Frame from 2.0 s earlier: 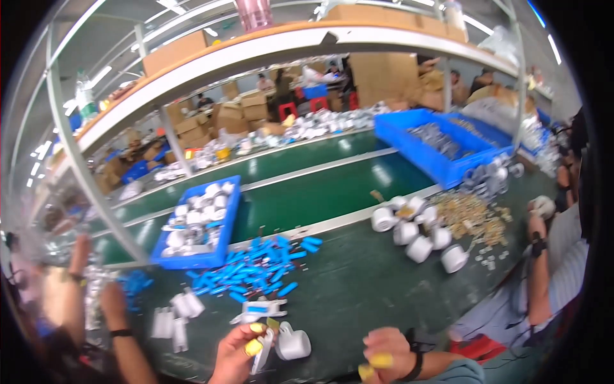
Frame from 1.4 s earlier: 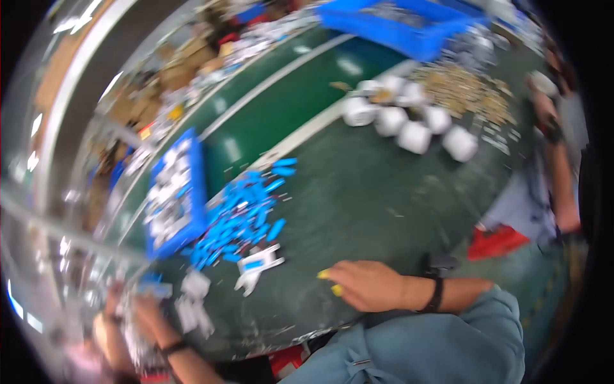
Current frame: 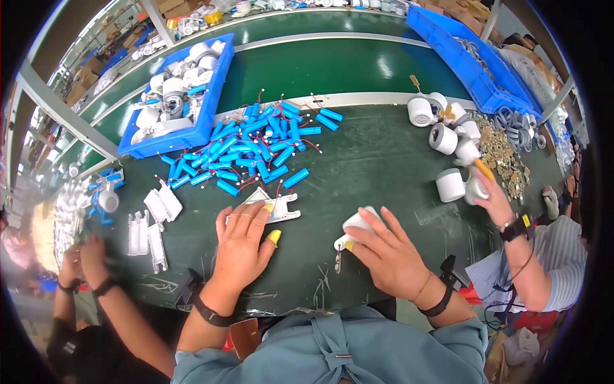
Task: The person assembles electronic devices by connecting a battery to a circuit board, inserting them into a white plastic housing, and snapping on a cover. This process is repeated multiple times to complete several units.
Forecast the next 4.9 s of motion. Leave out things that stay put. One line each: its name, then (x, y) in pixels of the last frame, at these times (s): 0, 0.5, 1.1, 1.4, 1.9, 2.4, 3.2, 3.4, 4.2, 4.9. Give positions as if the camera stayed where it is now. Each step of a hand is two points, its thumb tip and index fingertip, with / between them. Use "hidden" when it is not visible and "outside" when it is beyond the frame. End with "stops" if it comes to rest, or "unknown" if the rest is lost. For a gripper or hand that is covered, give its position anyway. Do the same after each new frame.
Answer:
white handle shell with battery: (273, 209) (279, 217) (314, 257) (312, 257) hidden hidden hidden hidden (325, 288) (318, 271)
left hand: (267, 235)/(266, 210) (278, 212)/(274, 197) (307, 255)/(321, 247) (310, 261)/(324, 252) (310, 265)/(319, 257) (313, 264)/(316, 251) (308, 261)/(311, 252) (311, 269)/(317, 258) (328, 278)/(334, 264) (320, 269)/(326, 260)
right hand: (372, 259)/(355, 247) (353, 262)/(340, 267) (342, 264)/(333, 263) (342, 267)/(333, 263) (326, 268)/(323, 265) (322, 262)/(321, 262) (321, 266)/(324, 262) (319, 268)/(324, 265) (344, 271)/(345, 271) (343, 266)/(338, 264)

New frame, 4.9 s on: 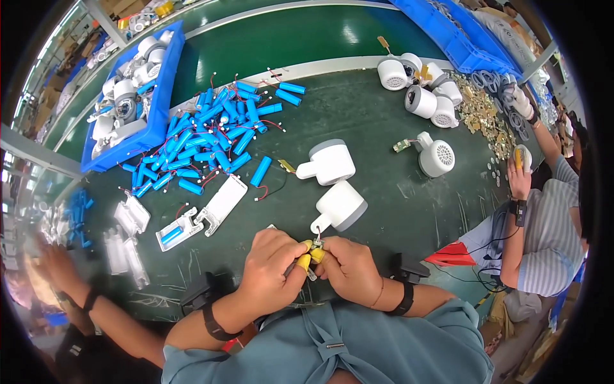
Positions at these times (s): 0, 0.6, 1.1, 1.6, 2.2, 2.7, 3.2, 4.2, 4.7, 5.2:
white fan head with circuit board: (341, 206) (340, 204) (335, 206) (336, 206) (313, 256) (80, 211) (74, 214) hidden hidden hidden
white handle shell with battery: (297, 264) (292, 258) (281, 260) (278, 258) (276, 284) (163, 258) (89, 225) hidden hidden hidden
white fan head with circuit board: (436, 157) (436, 157) (436, 157) (436, 157) (441, 153) (407, 168) (405, 172) (366, 201) (366, 201) (362, 206)
white handle shell with battery: (178, 230) (178, 230) (178, 230) (178, 230) (178, 230) (178, 230) (181, 228) (314, 263) (313, 257) (311, 263)
left hand: (299, 260)/(304, 251) (296, 256)/(301, 242) (298, 259)/(299, 249) (290, 253)/(293, 241) (284, 269)/(292, 260) (76, 220)/(78, 218) (179, 216)/(176, 198) (307, 253)/(319, 237) (304, 250)/(316, 235) (308, 255)/(313, 243)
right hand: (324, 253)/(319, 251) (317, 256)/(316, 249) (304, 263)/(312, 258) (303, 263)/(309, 254) (400, 153)/(403, 140) (380, 208)/(376, 187) (381, 213)/(381, 196) (341, 250)/(333, 240) (337, 252)/(332, 245) (336, 253)/(331, 244)

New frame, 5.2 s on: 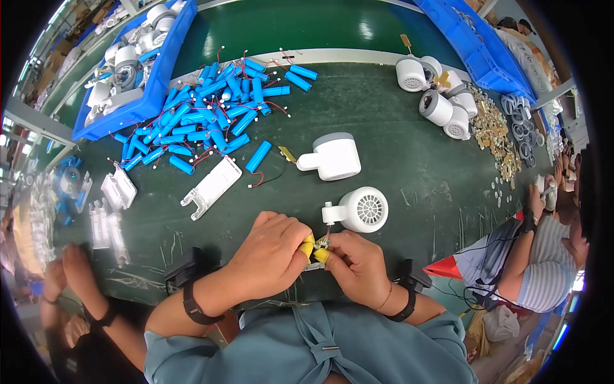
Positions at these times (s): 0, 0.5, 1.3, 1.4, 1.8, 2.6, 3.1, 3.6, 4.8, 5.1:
white fan head with circuit board: (364, 209) (360, 209) (344, 207) (339, 207) (335, 207) (347, 216) (74, 185) (75, 160) stops
white handle shell with battery: (302, 262) (303, 264) (272, 251) (270, 250) (270, 250) (290, 251) (66, 213) (95, 177) stops
white fan head with circuit board: (335, 156) (335, 156) (335, 156) (335, 156) (335, 156) (335, 156) (335, 156) (335, 156) (342, 146) (349, 174)
white handle shell: (212, 187) (212, 187) (212, 187) (212, 187) (212, 187) (212, 187) (212, 187) (220, 186) (270, 225) (270, 225)
blue battery with wire: (258, 156) (258, 156) (258, 156) (258, 156) (258, 156) (258, 156) (258, 156) (258, 156) (250, 160) (247, 162)
left hand: (299, 252)/(306, 241) (296, 261)/(308, 247) (293, 252)/(296, 239) (292, 254)/(294, 240) (291, 254)/(294, 241) (282, 246)/(291, 215) (51, 191)/(48, 182) (213, 226)/(208, 194) (229, 189)/(242, 175) (215, 187)/(231, 175)
right hand: (328, 253)/(324, 243) (325, 253)/(325, 240) (307, 258)/(318, 254) (304, 260)/(316, 256) (298, 263)/(312, 258) (316, 280)/(324, 280) (310, 282)/(314, 279) (307, 280)/(311, 275) (325, 184)/(316, 174) (377, 220)/(366, 205)

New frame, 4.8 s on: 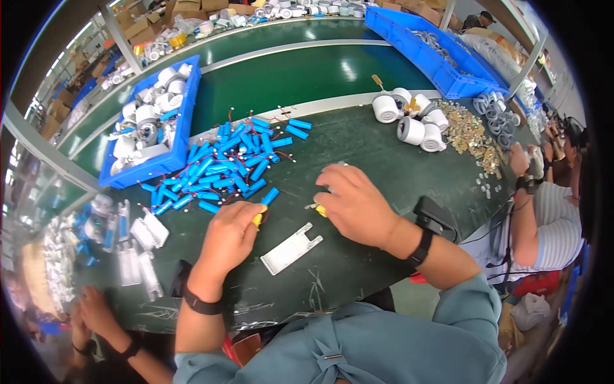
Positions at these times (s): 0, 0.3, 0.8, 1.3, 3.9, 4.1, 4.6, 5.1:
white fan head with circuit board: (338, 178) (347, 199) (349, 198) (324, 189) (322, 201) (324, 202) stops
blue battery with wire: (269, 198) (266, 200) (265, 196) (248, 215) hidden hidden hidden (284, 253)
left hand: (252, 224)/(263, 211) (241, 223)/(254, 211) (243, 217)/(250, 205) (232, 209)/(234, 200) (300, 250)/(301, 231) (301, 252)/(303, 234) (302, 254)/(306, 238) (304, 252)/(304, 239)
right hand: (329, 209)/(321, 202) (376, 230)/(364, 220) (377, 214)/(371, 204) (333, 209)/(321, 194) (319, 250)/(319, 246) (320, 246)/(319, 239) (318, 249)/(318, 240) (315, 253)/(323, 248)

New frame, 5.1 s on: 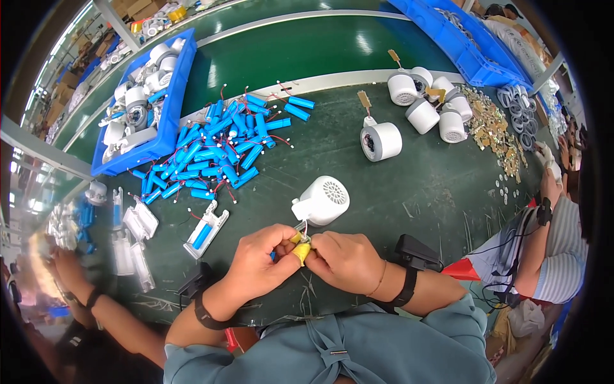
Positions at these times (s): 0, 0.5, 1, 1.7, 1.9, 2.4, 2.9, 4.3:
white fan head with circuit board: (323, 201) (318, 202) (316, 203) (354, 184) (362, 197) (362, 197) (367, 207) (91, 210)
white handle shell: (293, 233) (293, 233) (293, 233) (293, 233) (289, 245) (287, 256) (301, 280) (81, 235)
blue battery with wire: (273, 255) hidden hidden (322, 252) (331, 250) (334, 252) (300, 281) (80, 237)
left hand: (297, 252)/(298, 239) (296, 255)/(297, 242) (297, 258)/(301, 243) (308, 267)/(313, 238) (274, 253)/(286, 233) (270, 283)/(266, 246) (296, 296)/(288, 256) (88, 235)/(82, 224)
right hand: (310, 254)/(318, 250) (304, 260)/(317, 255) (309, 262)/(314, 254) (368, 238)/(374, 238) (381, 252)/(387, 237) (353, 265)/(339, 248) (325, 285)/(311, 277) (353, 241)/(341, 225)

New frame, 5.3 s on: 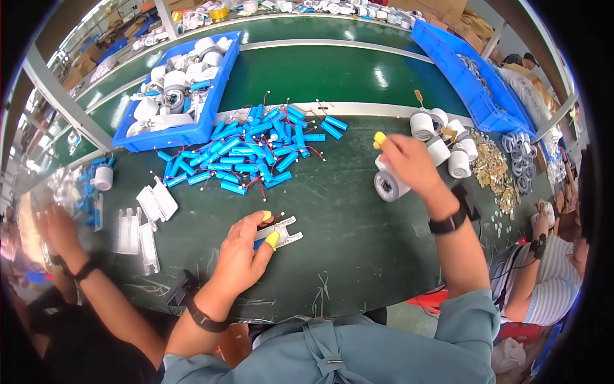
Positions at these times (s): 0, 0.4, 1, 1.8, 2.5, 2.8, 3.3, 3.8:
white fan head with circuit board: (391, 182) (374, 203) (353, 196) (345, 212) (342, 213) (350, 203) stops
white handle shell with battery: (273, 236) (274, 234) (318, 250) (311, 260) (301, 261) (317, 260) (325, 263) (311, 255)
left hand: (273, 242)/(265, 216) (270, 231)/(263, 209) (309, 243)/(317, 232) (305, 257)/(317, 245) (305, 256)/(314, 247) (309, 250)/(318, 235) (311, 255)/(325, 242) (315, 254)/(321, 240)
right hand: (383, 145)/(382, 152) (384, 236)/(372, 224) (339, 236)/(326, 236) (335, 257)/(326, 251) (334, 257)/(326, 251) (334, 251)/(331, 247) (335, 250)/(334, 243) (325, 257)/(335, 253)

